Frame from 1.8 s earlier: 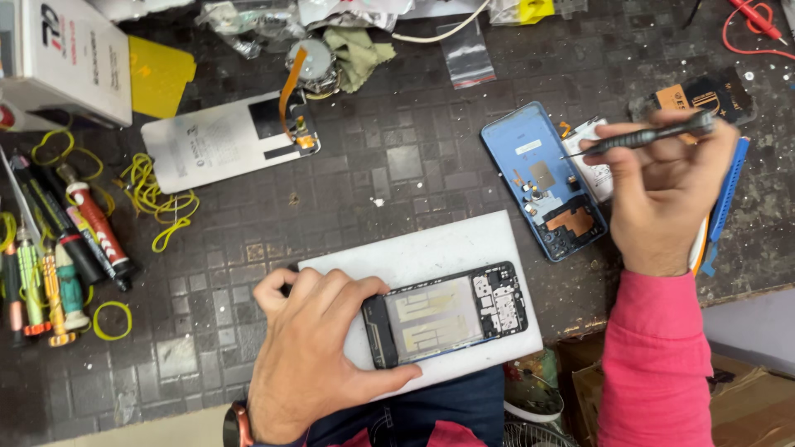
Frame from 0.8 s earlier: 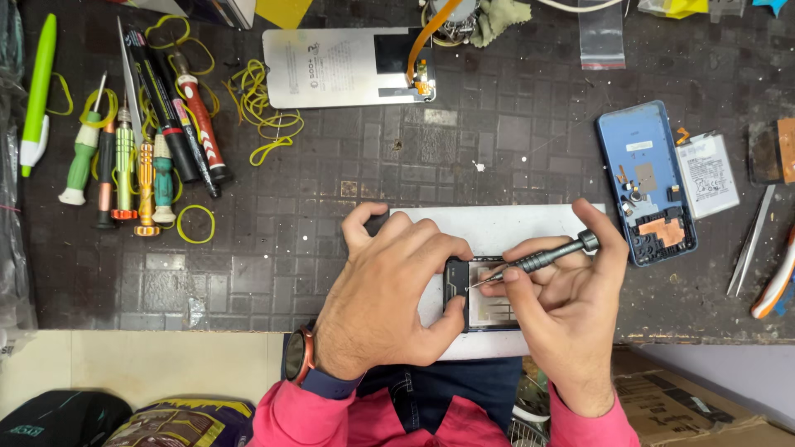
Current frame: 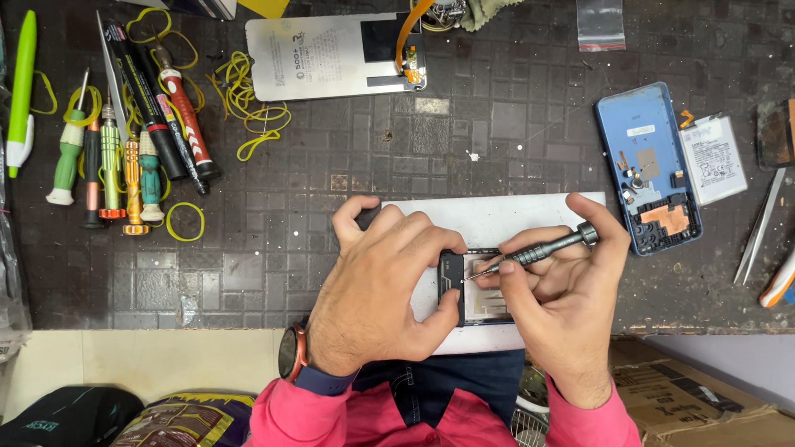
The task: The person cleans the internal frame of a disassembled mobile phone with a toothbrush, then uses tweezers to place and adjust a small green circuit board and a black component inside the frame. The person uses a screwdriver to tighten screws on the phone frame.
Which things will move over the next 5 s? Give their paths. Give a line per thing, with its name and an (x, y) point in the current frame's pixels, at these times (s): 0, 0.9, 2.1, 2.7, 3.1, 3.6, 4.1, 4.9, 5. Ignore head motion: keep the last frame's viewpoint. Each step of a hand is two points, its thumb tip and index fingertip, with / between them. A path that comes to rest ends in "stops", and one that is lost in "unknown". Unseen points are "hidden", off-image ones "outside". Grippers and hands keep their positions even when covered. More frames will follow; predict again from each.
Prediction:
dark grey metal precision screwdriver: (535, 253) (536, 255) (530, 286) (489, 292) (481, 292) (481, 291) (481, 290) hidden hidden
left hand: (451, 297)/(459, 251) (453, 299)/(461, 253) (454, 299)/(460, 256) (448, 300)/(457, 252) (449, 302)/(456, 250) (446, 288)/(457, 251) (450, 281)/(461, 269) stops
right hand: (509, 264)/(571, 200) (510, 268)/(572, 202) (487, 289)/(571, 247) (489, 306)/(486, 264) (492, 318)/(455, 283) (492, 312)/(470, 283) (491, 300)/(495, 274) (494, 306)/(480, 278) (480, 306)/(464, 279)

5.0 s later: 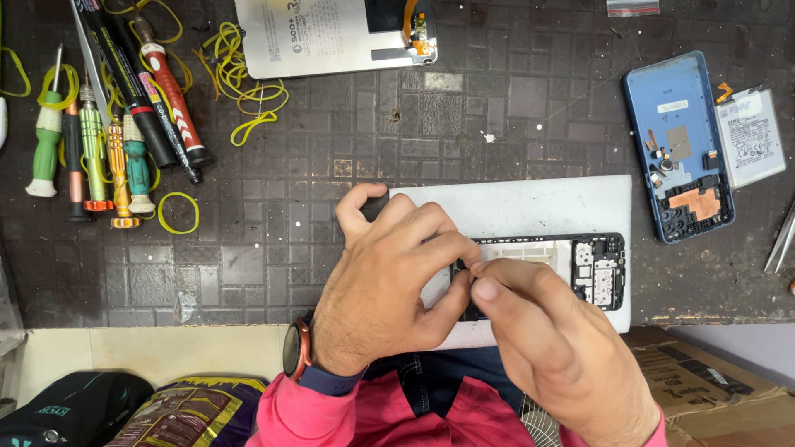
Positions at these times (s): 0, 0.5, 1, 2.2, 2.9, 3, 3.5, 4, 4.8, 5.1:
dark grey metal precision screwdriver: hidden hidden (502, 295) (521, 286) (522, 282) (524, 281) (514, 296) (502, 294) hidden hidden
left hand: (466, 275)/(472, 268) (462, 278)/(468, 268) (461, 277)/(467, 267) (457, 280)/(462, 263) (441, 267)/(458, 260) (440, 267)/(458, 260) (442, 267)/(457, 260) (440, 265)/(457, 258) (446, 262)/(464, 260) (446, 263)/(466, 261)
right hand: (492, 303)/(479, 279) (529, 305)/(497, 273) (534, 310)/(515, 275) (495, 292)/(538, 245) (501, 289)/(543, 234) (514, 290)/(553, 240) (514, 301)/(529, 259) (481, 294)/(514, 257) (469, 304)/(499, 279) (470, 299)/(508, 278)

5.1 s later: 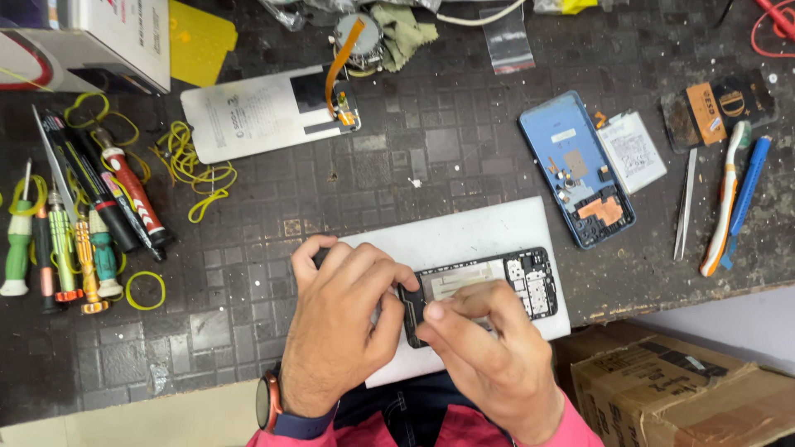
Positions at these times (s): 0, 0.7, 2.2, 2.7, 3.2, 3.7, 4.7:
dark grey metal precision screwdriver: hidden hidden (621, 123) (651, 120) (499, 243) (486, 246) (486, 249)
left hand: (391, 294)/(408, 288) (390, 292)/(407, 287) (389, 290)/(403, 287) (387, 290)/(405, 282) (389, 291)/(406, 268) (389, 295)/(401, 271) (396, 298)/(409, 275)
right hand: (417, 323)/(432, 295) (441, 323)/(434, 292) (595, 123)/(642, 83) (625, 133)/(702, 83) (472, 255)/(540, 185) (455, 262)/(519, 190) (451, 264)/(521, 198)

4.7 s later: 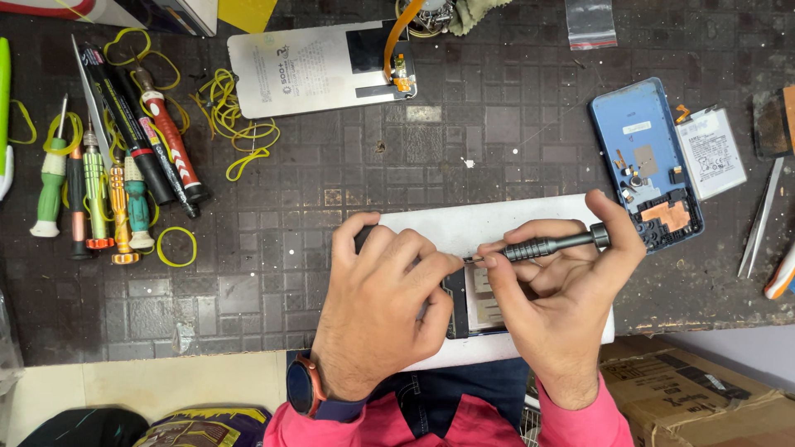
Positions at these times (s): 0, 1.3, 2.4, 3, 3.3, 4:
dark grey metal precision screwdriver: (540, 247) (489, 272) (497, 260) (488, 266) (492, 269) (481, 271)
right hand: (497, 258)/(591, 195) (492, 274)/(497, 231) (484, 273)/(503, 199) (471, 277)/(486, 222) (483, 282)/(497, 227) (478, 279)/(512, 226)

